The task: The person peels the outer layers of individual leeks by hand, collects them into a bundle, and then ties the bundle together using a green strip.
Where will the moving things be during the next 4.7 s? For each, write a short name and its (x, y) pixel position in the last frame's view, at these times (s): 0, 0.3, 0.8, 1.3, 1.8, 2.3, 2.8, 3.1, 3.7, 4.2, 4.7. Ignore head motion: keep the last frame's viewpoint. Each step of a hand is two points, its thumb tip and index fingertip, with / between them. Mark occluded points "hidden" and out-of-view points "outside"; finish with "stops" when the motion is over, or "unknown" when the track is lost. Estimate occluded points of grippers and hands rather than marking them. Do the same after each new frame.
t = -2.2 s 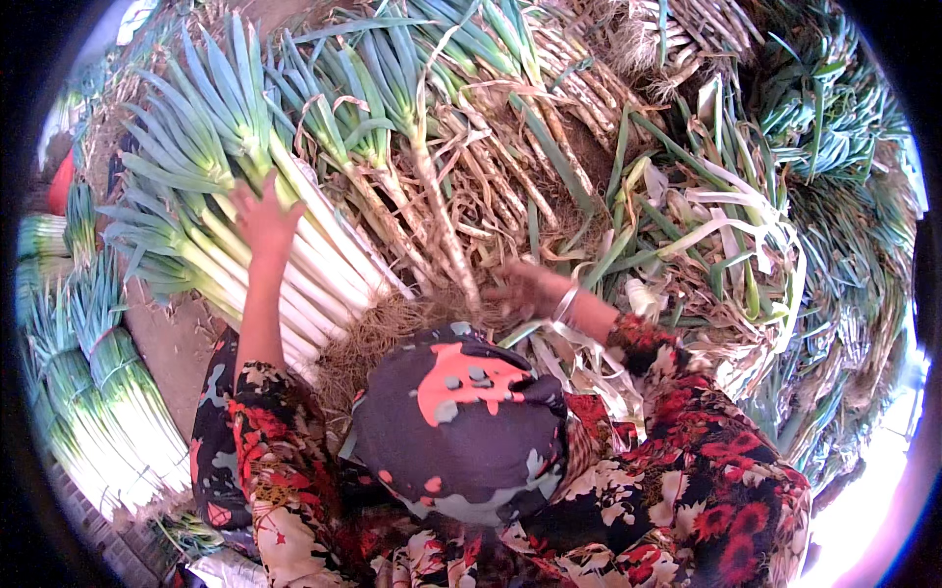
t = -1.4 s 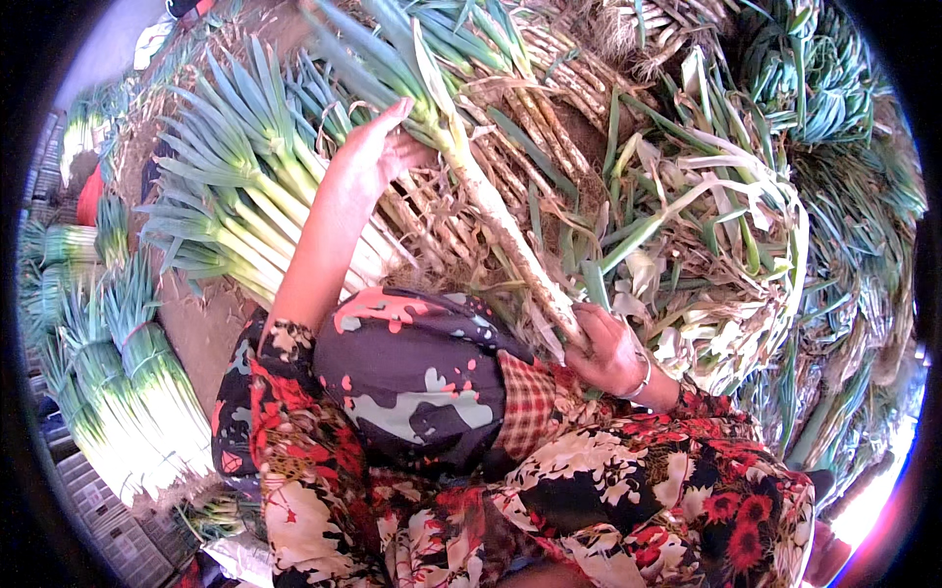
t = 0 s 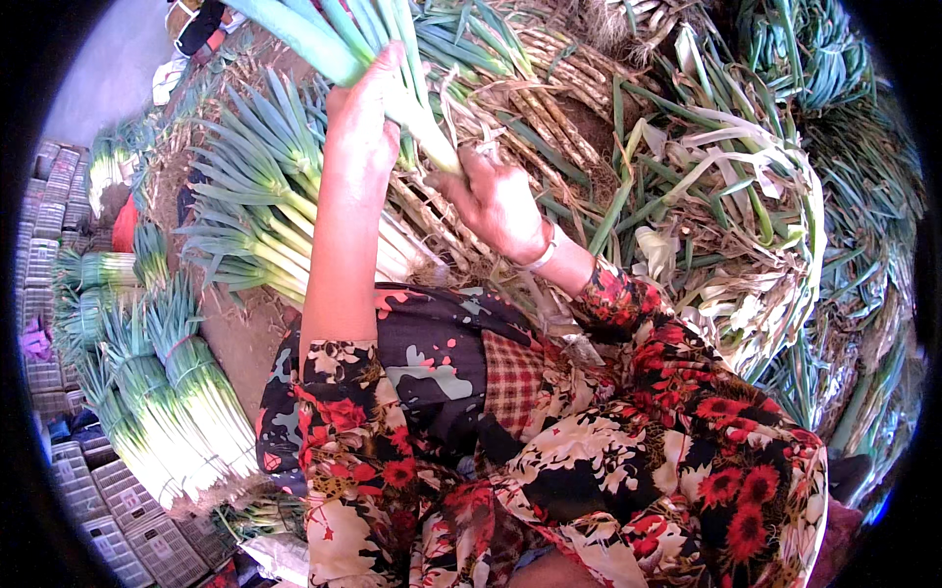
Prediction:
leek: (439, 153) (433, 168) (448, 181) (431, 181) (415, 168) (379, 180) (287, 225) (319, 251) (327, 257) (337, 246) (337, 246)
left hand: (373, 43)/(400, 46) (368, 56)/(404, 48) (364, 54)/(402, 45) (325, 61)/(355, 47) (301, 76)/(332, 71) (265, 122)/(274, 132) (203, 163)/(205, 166) (271, 208)/(257, 217) (279, 206)/(264, 215) (315, 188)/(275, 198) (317, 210)/(282, 205)
right hand: (441, 174)/(462, 172) (455, 179)/(457, 172) (462, 189)/(474, 193) (563, 309)/(582, 304) (525, 278)/(511, 283) (634, 365)/(639, 377) (597, 330)/(599, 316) (597, 335)/(599, 323) (365, 303)/(383, 289) (411, 301)/(427, 301) (521, 191)/(537, 172)

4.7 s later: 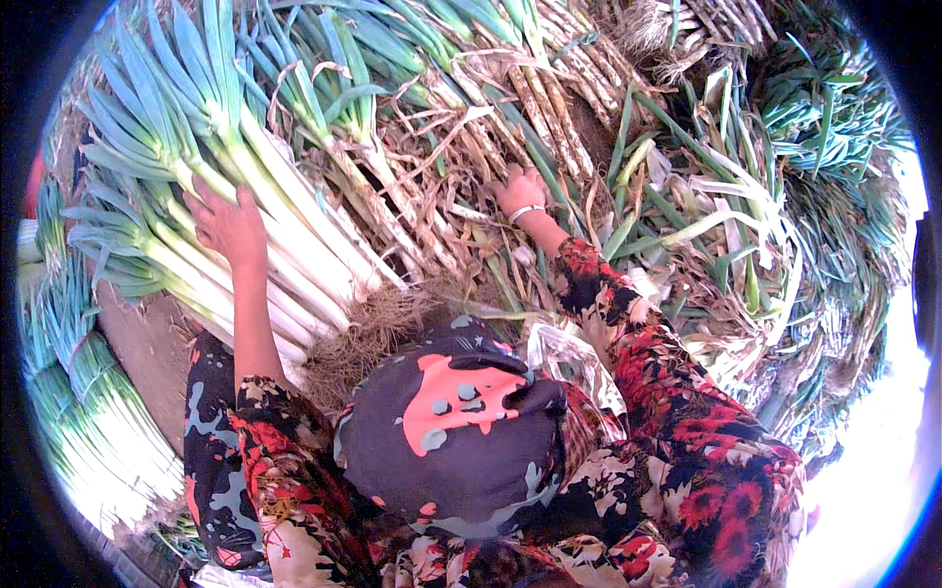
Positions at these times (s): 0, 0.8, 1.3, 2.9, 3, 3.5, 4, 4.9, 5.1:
thick leek: (459, 125) (467, 140) (529, 195) (560, 255) (526, 217) (562, 309) (527, 293) (446, 243) (358, 158)
left hand: (241, 186)/(194, 178) (248, 184)/(197, 176) (365, 26)/(413, 42) outside outside outside outside outside/(293, 30) (232, 22)/(243, 46)
right hand: (495, 183)/(515, 164) (517, 204)/(514, 209) (609, 370)/(600, 358) (559, 213)/(559, 198) (598, 270)/(597, 268) (521, 324)/(521, 285) (505, 294)/(508, 279) (573, 354)/(556, 362) (617, 402)/(616, 404)

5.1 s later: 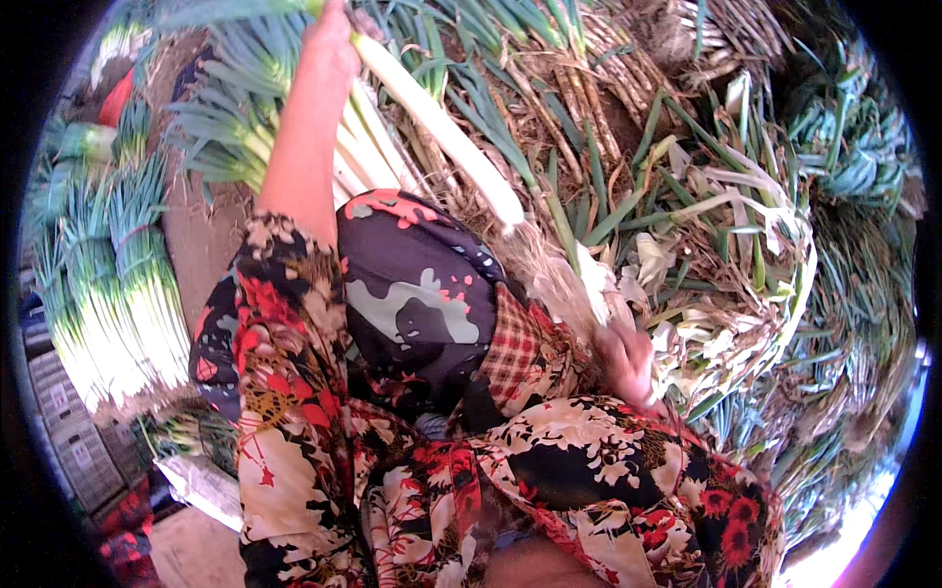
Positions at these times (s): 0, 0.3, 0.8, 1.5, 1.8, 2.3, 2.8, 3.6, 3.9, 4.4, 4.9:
thick leek: (412, 100) (291, 94) (303, 174) (332, 139) (332, 139) (332, 139) (332, 139) hidden hidden hidden hidden
thin leek: (548, 198) (548, 198) (548, 198) (549, 211) (553, 136) (427, 122) (427, 122) hidden hidden hidden hidden
leek: hidden hidden hidden hidden hidden (527, 105) (512, 120) (523, 149) (513, 155) (504, 147) (518, 130)
left hand: outside/(343, 12) outside/(230, 3) (277, 114)/(269, 126) (314, 122)/(280, 112) (311, 126)/(277, 114) (309, 133)/(276, 120) (316, 128)/(280, 114) (510, 3)/(507, 7) outside outside outside/(515, 10)
right hand: (600, 337)/(601, 345) (585, 269)/(592, 256) (352, 234)/(366, 221) (554, 231)/(565, 233) (564, 156)/(550, 151) (551, 155)/(563, 154) (565, 226)/(561, 247) (535, 116)/(518, 120) (507, 67)/(490, 66) (548, 273)/(555, 272) (537, 67)/(516, 68)

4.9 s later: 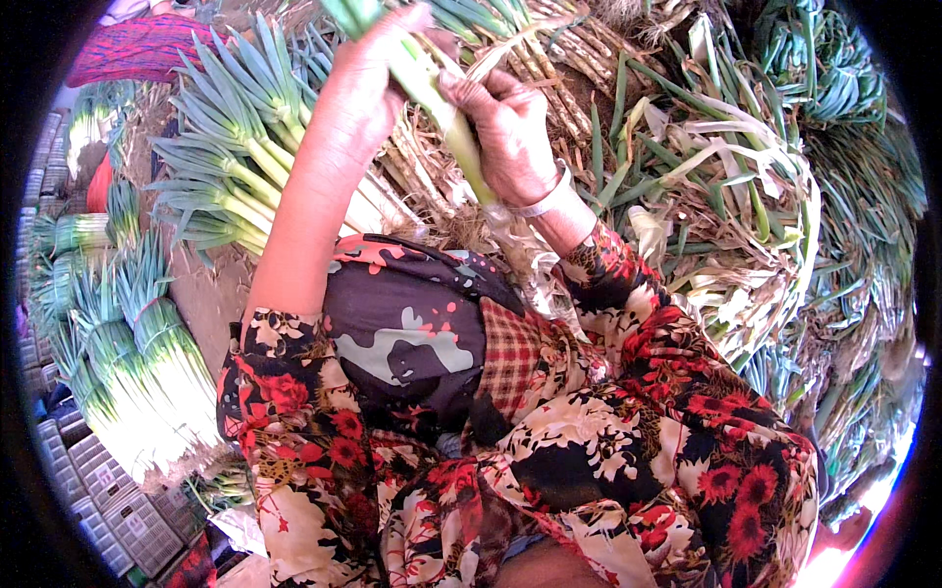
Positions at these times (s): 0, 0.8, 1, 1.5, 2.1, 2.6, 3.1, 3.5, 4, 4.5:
leek: (459, 140) (418, 147) (403, 139) (386, 157) (382, 158) (407, 130) (371, 142) (263, 186) (294, 231) (300, 240)
left hand: (412, 5)/(426, 21) (280, 49)/(290, 60) (287, 25)/(298, 36) (337, 32)/(339, 36) (260, 51)/(258, 60) (299, 32)/(324, 49) (257, 77)/(271, 86) (169, 130)/(179, 133) (243, 187)/(241, 201) (249, 191)/(231, 198)
right hand: (454, 74)/(440, 80) (533, 268)/(549, 207) (500, 254)/(487, 246) (428, 197)/(430, 187) (612, 298)/(614, 279) (490, 222)/(482, 206) (573, 299)/(563, 295) (599, 287)/(598, 292) (609, 306)/(607, 306) (579, 287)/(576, 261)

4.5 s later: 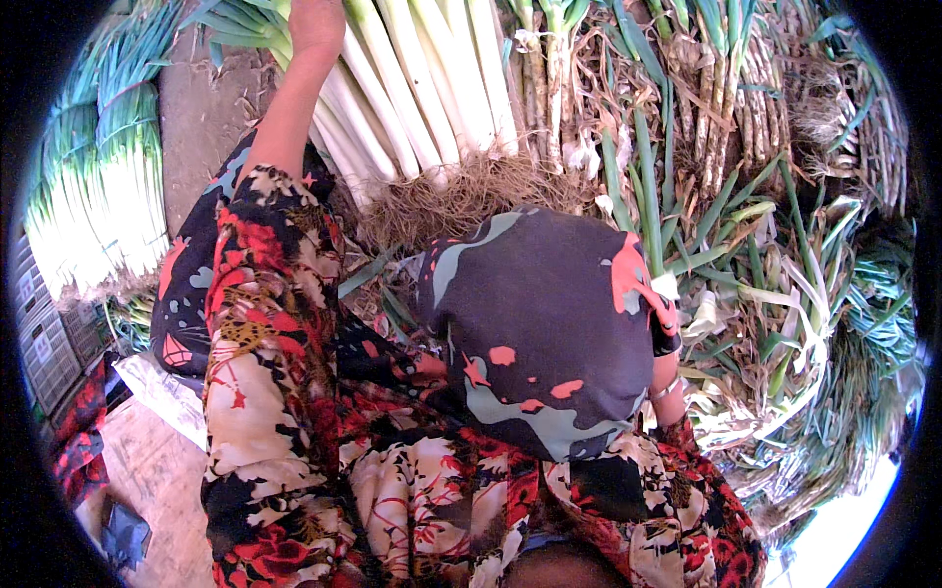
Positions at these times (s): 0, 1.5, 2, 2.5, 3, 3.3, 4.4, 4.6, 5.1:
leek: (361, 81) (379, 53) hidden hidden hidden hidden hidden hidden hidden
slender leek: hidden (725, 79) (710, 108) (728, 90) (730, 116) (730, 116) (730, 116) (730, 116) hidden
leek with brown skin: hidden (706, 78) (693, 110) (691, 110) (691, 110) (689, 117) (643, 82) stops
large leek: hidden hidden hidden hidden hidden (689, 105) (682, 83) (695, 104) (790, 193)
leek with brown skin: hidden hidden (711, 94) (711, 94) (711, 94) (711, 94) (711, 94) (702, 95) (713, 146)
left hand: outside (387, 49)/(363, 11) (395, 46)/(372, 6) stops
right hand: (629, 326)/(643, 302) (687, 142)/(714, 153) (675, 170)/(687, 179) (683, 143)/(691, 152) (648, 152)/(665, 153) (655, 157)/(661, 163) (670, 129)/(678, 140) (700, 168)/(687, 171) (765, 313)/(735, 331)

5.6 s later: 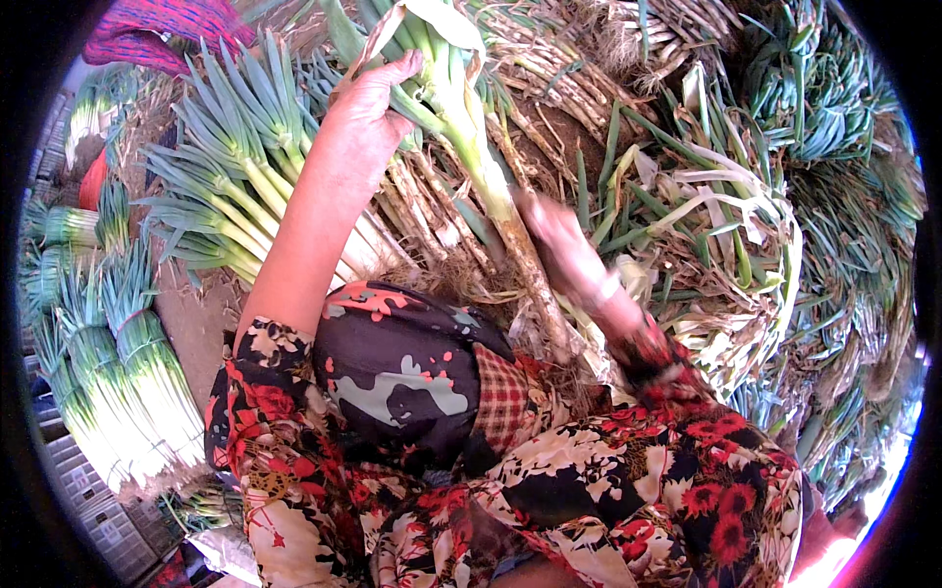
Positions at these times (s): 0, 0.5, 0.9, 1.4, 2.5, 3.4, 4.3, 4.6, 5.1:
large leek: (493, 191) (447, 185) (485, 142) (491, 181) (481, 190) (457, 166) (430, 179) (432, 187) (436, 189)
long green leek leaf: hidden hidden (552, 17) (588, 214) (677, 177) hidden hidden hidden hidden
left hand: (418, 49)/(412, 34) (367, 47)/(378, 46) (440, 10)/(450, 25) (456, 43)/(460, 45) (465, 52)/(466, 61) (417, 47)/(417, 51) (361, 32)/(411, 55) (362, 28)/(424, 55) (388, 33)/(449, 52)
right hand: (526, 208)/(503, 209) (571, 358)/(567, 346) (482, 178)/(501, 176) (466, 132)/(469, 102) outside (536, 344)/(529, 337) (452, 190)/(453, 187) (455, 185)/(450, 186) (462, 175)/(455, 183)

